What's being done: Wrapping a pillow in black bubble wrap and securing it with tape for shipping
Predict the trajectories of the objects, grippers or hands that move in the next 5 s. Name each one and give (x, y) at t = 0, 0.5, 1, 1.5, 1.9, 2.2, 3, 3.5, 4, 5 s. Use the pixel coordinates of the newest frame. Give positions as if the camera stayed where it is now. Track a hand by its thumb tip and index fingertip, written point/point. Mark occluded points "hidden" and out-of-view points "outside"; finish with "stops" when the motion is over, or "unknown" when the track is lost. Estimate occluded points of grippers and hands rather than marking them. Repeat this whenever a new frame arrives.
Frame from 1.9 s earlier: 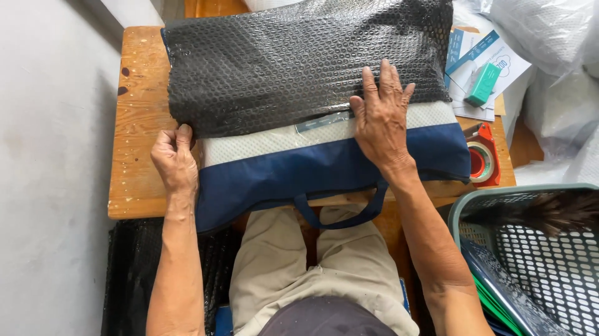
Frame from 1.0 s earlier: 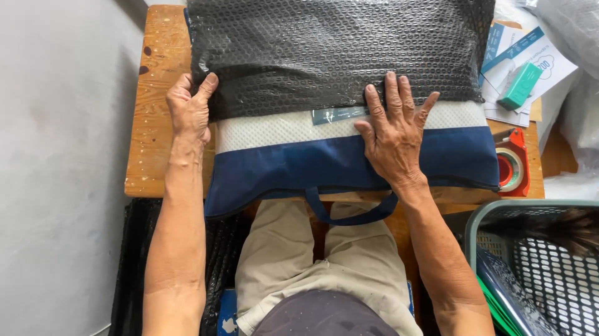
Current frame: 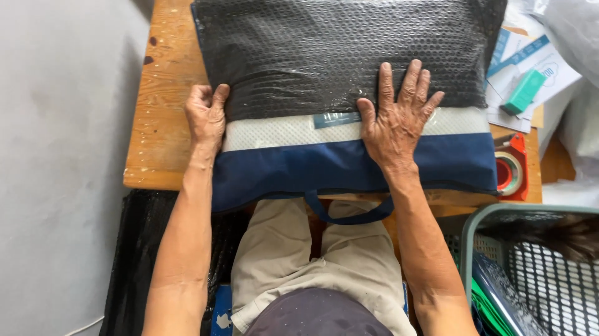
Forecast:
red tape dispenser: (510, 168) (510, 168) (509, 160) (547, 179) (419, 211) (375, 220) (356, 227) (356, 224) (352, 220) (353, 217)
piece of clear tape: hidden hidden hidden hidden hidden hidden (312, 207) (310, 206) (311, 199) (312, 190)
black bubble wrap sheet: (346, 56) (344, 58) (347, 54) (343, 69) stops
left hand: (226, 89)/(219, 94) (228, 91)/(222, 99) (223, 93)/(215, 99) (209, 112)/(197, 111) (350, 186)/(363, 177) (348, 202)/(341, 184) (298, 195)/(288, 168) (293, 194)/(284, 168) (294, 186)/(285, 160) (297, 174)/(290, 144)
right hand: (359, 101)/(385, 66) (386, 108)/(415, 74) (498, 178)/(512, 166) (548, 188)/(581, 171) (432, 217)/(443, 198) (389, 218)/(389, 201) (384, 234)/(354, 210) (384, 233)/(352, 205) (378, 229)/(350, 200) (380, 222)/(346, 198)

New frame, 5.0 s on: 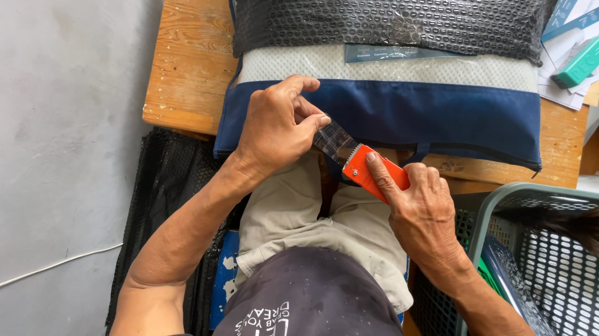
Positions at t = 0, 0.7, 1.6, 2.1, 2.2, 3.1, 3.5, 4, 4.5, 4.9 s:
red tape dispenser: (373, 174) (373, 156) outside (567, 150) (548, 142) stops
piece of clear tape: (334, 141) hidden (338, 104) (308, 119) (300, 122) (279, 124) (289, 72) (254, 34) (243, 46) (250, 54)
black bubble wrap sheet: (389, 25) (389, 25) (389, 25) (389, 25) (389, 25) (389, 25) (389, 25) outside outside outside
left hand: (321, 120)/(317, 86) (356, 143)/(373, 110) (310, 100)/(287, 54) (263, 115)/(265, 89) (248, 123)/(257, 93) (236, 130)/(216, 103) (192, 54)/(203, 54) (241, 59)/(238, 53) (239, 59)/(230, 55) (238, 58)/(230, 54)
right hand: (400, 184)/(368, 154) (382, 165)/(365, 138) (594, 112)/outside (582, 132)/outside outside/(598, 114) (275, 120)/(273, 117) (285, 64)/(282, 48) (235, 26)/(246, 18) (226, 50)/(240, 36) (230, 64)/(244, 44)

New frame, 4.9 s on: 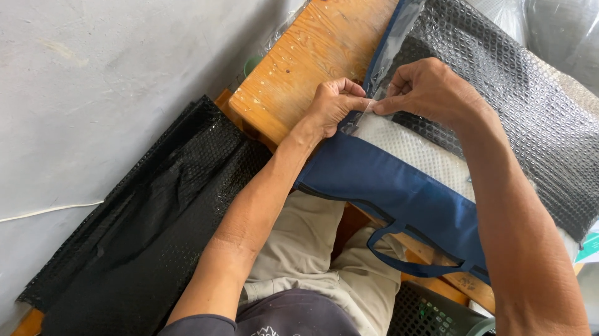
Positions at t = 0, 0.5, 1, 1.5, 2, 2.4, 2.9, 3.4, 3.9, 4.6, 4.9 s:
black bubble wrap sheet: (501, 107) (502, 109) (499, 106) (497, 109) (491, 108) (490, 111) (489, 113) (491, 115) (487, 115) (487, 119) (487, 121)
right hand: (377, 114)/(395, 105) (375, 115)/(390, 99) (376, 120)/(390, 107) (372, 123)/(391, 92) (373, 110)/(424, 51) (382, 86)/(428, 53) (376, 116)/(415, 63) (373, 137)/(382, 113) (381, 150)/(382, 135) (371, 136)/(382, 118) (371, 136)/(382, 116)

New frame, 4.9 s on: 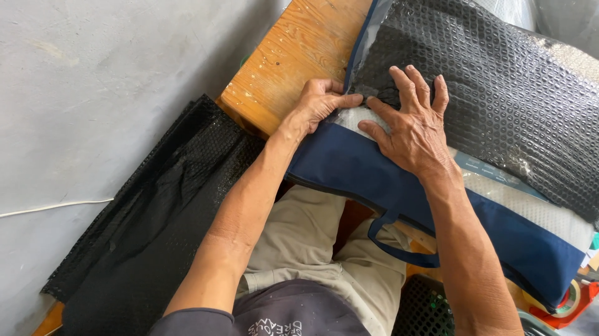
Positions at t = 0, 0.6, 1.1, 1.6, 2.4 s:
left hand: (359, 101)/(351, 94) (337, 114)/(343, 105) (333, 103)/(336, 99) (348, 99)/(348, 64) (388, 136)/(369, 90)
right hand: (360, 125)/(371, 104) (359, 127)/(371, 104) (322, 156)/(335, 115) (380, 116)/(399, 77) (591, 187)/outside

